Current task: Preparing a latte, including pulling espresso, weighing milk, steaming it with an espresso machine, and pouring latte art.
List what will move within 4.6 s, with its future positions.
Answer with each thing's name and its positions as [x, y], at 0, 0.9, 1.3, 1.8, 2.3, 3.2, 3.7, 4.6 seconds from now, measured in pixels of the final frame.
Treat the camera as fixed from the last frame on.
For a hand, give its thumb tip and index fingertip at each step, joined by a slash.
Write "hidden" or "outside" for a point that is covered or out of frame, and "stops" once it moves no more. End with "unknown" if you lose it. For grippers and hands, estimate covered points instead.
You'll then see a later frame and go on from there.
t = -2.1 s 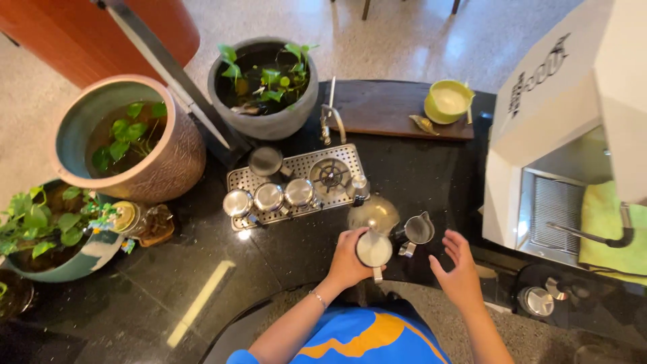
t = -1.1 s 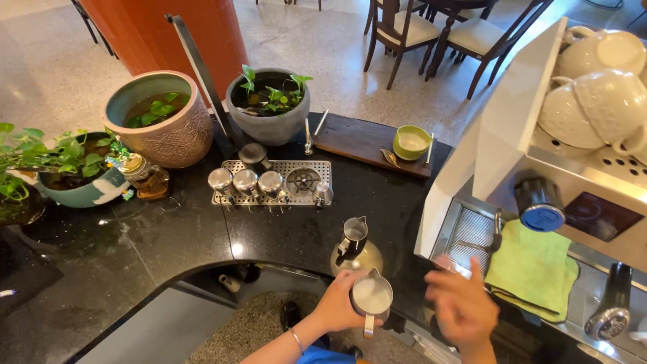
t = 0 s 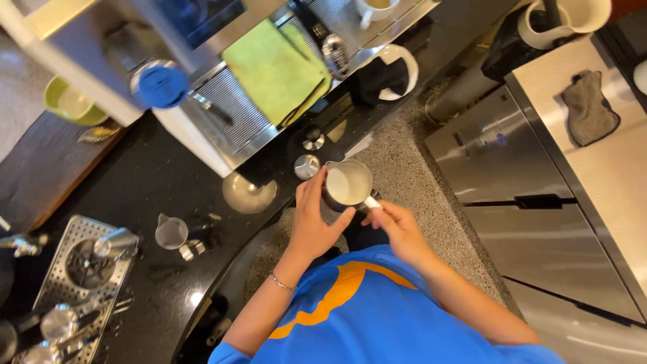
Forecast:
large steel milk pitcher: [348, 186] [410, 48] [408, 46] [417, 62] [419, 77] [408, 38] [406, 40] [491, 53]
white coffee cup with red pattern: [377, 6] outside outside outside [357, 10] [375, 28] [376, 32] [398, 36]
left hand: [351, 209]/[322, 166] [318, 27]/[314, 38] [319, 34]/[324, 51] [313, 71]/[319, 88] [328, 84]/[335, 102] [352, 95]/[357, 110] [357, 97]/[360, 112] [367, 95]/[369, 106]
right hand: [375, 212]/[366, 217] [425, 62]/[422, 79] [425, 59]/[425, 78] [441, 62]/[443, 81] [442, 75]/[449, 93] [428, 48]/[427, 65] [419, 54]/[419, 63] [552, 42]/[537, 54]

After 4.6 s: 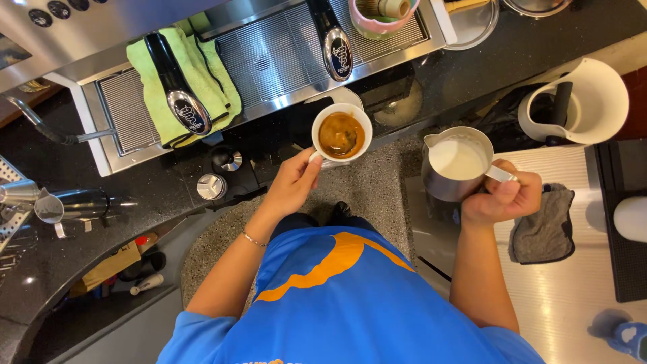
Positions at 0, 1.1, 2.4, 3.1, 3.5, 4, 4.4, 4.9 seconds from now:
large steel milk pitcher: [457, 165] [384, 263] [355, 262] [355, 263] [359, 263] [360, 261] [352, 268] [353, 269]
white coffee cup with red pattern: [342, 132] [317, 204] [310, 227] stops
left hand: [319, 159]/[322, 168] [295, 231]/[295, 236] [298, 258]/[291, 256] stops
right hand: [512, 188]/[503, 184] [451, 298]/[434, 309] [399, 259]/[393, 278] [400, 266]/[393, 278] [401, 263]/[396, 284] [405, 264]/[399, 281] [395, 271]/[391, 290] [394, 270]/[395, 297]

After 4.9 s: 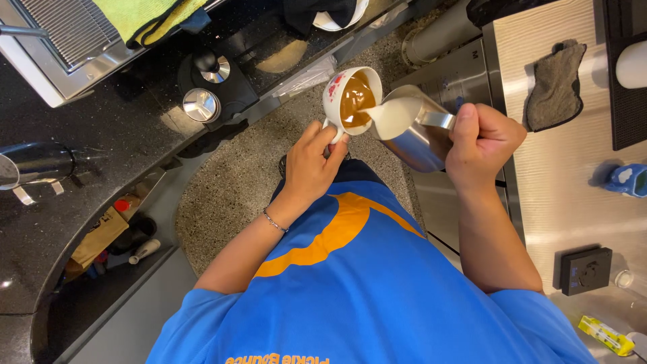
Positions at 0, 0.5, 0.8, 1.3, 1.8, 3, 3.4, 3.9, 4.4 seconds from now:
large steel milk pitcher: [413, 127] [421, 120] [417, 127] [416, 131] [415, 123] [409, 121] [407, 122] stops
right hand: [467, 105]/[465, 142] [474, 97]/[470, 134] [472, 104]/[469, 142] [464, 108]/[466, 144] [468, 97]/[464, 134] [457, 92]/[460, 131] [455, 90]/[458, 128] [453, 86]/[459, 126] [448, 83]/[455, 125]

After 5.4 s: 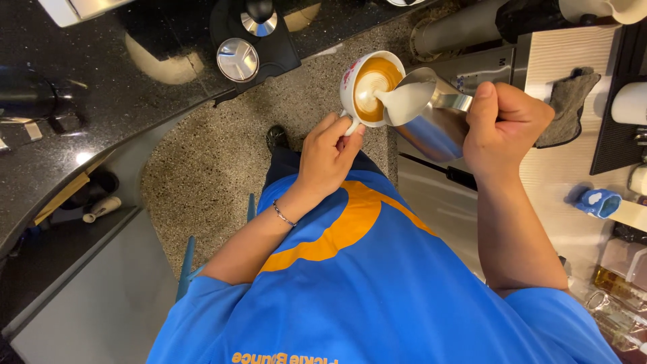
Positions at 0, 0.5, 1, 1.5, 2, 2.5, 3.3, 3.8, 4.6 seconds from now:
large steel milk pitcher: [428, 113] [427, 112] [431, 114] [437, 119] [443, 119] [446, 119] [447, 115] [445, 112] [441, 106]
right hand: [484, 81]/[480, 128] [483, 81]/[478, 127] [489, 85]/[482, 130] [497, 90]/[491, 134] [502, 91]/[497, 138] [510, 91]/[500, 135] [513, 87]/[504, 134] [513, 84]/[506, 133] [502, 76]/[503, 125]

